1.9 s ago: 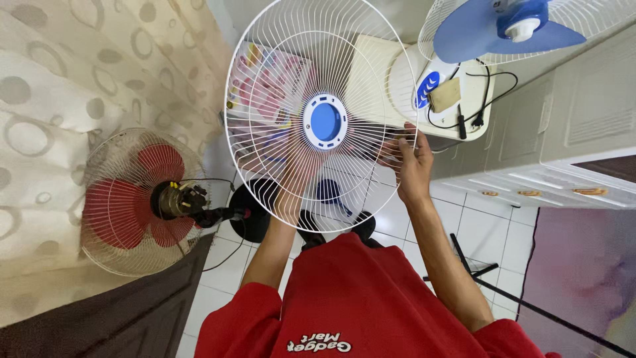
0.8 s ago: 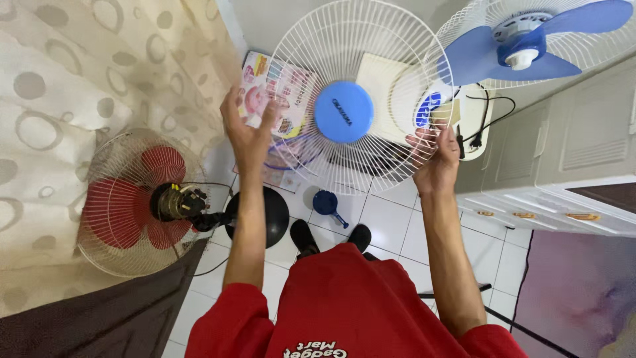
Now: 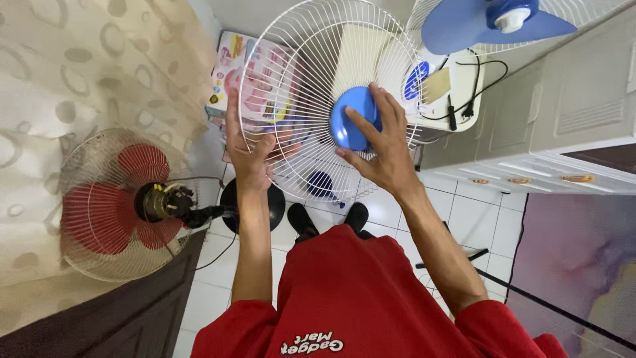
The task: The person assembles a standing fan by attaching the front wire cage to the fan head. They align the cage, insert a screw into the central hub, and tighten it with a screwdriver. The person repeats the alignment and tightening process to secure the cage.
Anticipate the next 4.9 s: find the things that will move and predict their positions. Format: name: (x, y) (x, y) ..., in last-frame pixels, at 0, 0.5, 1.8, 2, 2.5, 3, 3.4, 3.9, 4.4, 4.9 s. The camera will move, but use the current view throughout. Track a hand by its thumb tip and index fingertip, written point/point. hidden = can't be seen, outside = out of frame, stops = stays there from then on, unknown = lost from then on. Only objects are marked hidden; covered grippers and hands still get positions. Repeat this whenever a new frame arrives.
white wire fan cage with blue hub: (355, 118) (356, 119) (334, 95) (333, 96) (334, 99) (342, 85) (352, 108) (341, 126) (362, 132) (373, 133)
left hand: (274, 135)/(241, 93) (271, 141)/(231, 95) (228, 112)/(200, 89) (217, 112)/(180, 81) (226, 111)/(212, 85) (374, 198)/(391, 169) (254, 104)/(204, 63) (237, 83)/(243, 61) (260, 95)/(260, 68) (269, 100)/(272, 74)
right hand: (334, 157)/(342, 111) (334, 155)/(344, 119) (422, 140)/(418, 107) (421, 141)/(415, 108) (424, 139)/(417, 108) (428, 131)/(430, 99) (467, 120)/(448, 88) (483, 94)/(419, 85) (408, 116)/(361, 112) (403, 118)/(358, 114)

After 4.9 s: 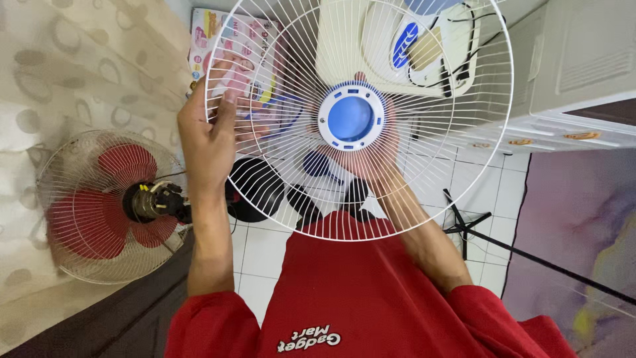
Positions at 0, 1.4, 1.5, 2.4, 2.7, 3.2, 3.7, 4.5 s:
white wire fan cage with blue hub: (351, 117) (352, 125) (350, 127) (321, 90) (322, 141) (309, 104) (315, 66) (344, 9)
left hand: (232, 93)/(233, 64) (233, 98)/(233, 69) (232, 97)/(235, 70) (213, 108)/(195, 90) (224, 102)/(214, 75) (204, 104)/(212, 92) (241, 100)/(227, 86) (299, 65)/(280, 57)
right hand: (382, 98)/(337, 97) (383, 103)/(339, 100) (382, 103)/(339, 100) (427, 70)/(422, 50) (406, 57)/(394, 46) (410, 96)/(435, 62) (376, 123)/(397, 99) (398, 47)/(407, 35)

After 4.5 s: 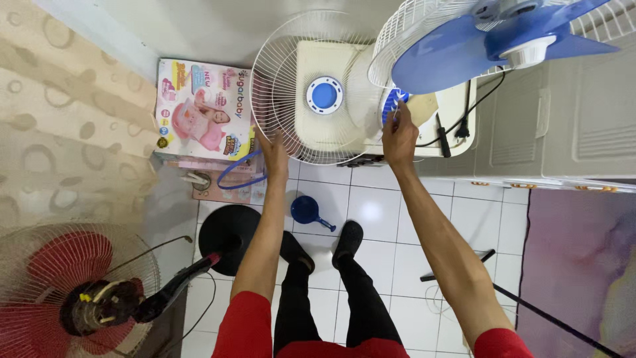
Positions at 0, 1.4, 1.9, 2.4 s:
white wire fan cage with blue hub: (324, 94) (450, 144) stops
left hand: (279, 133)/(258, 123) (397, 199)/(366, 148) (428, 200)/(398, 133) (450, 191)/(414, 115)
right hand: (390, 115)/(400, 101) (463, 191)/(495, 159) (519, 203)/(586, 159) (526, 194)/(609, 133)

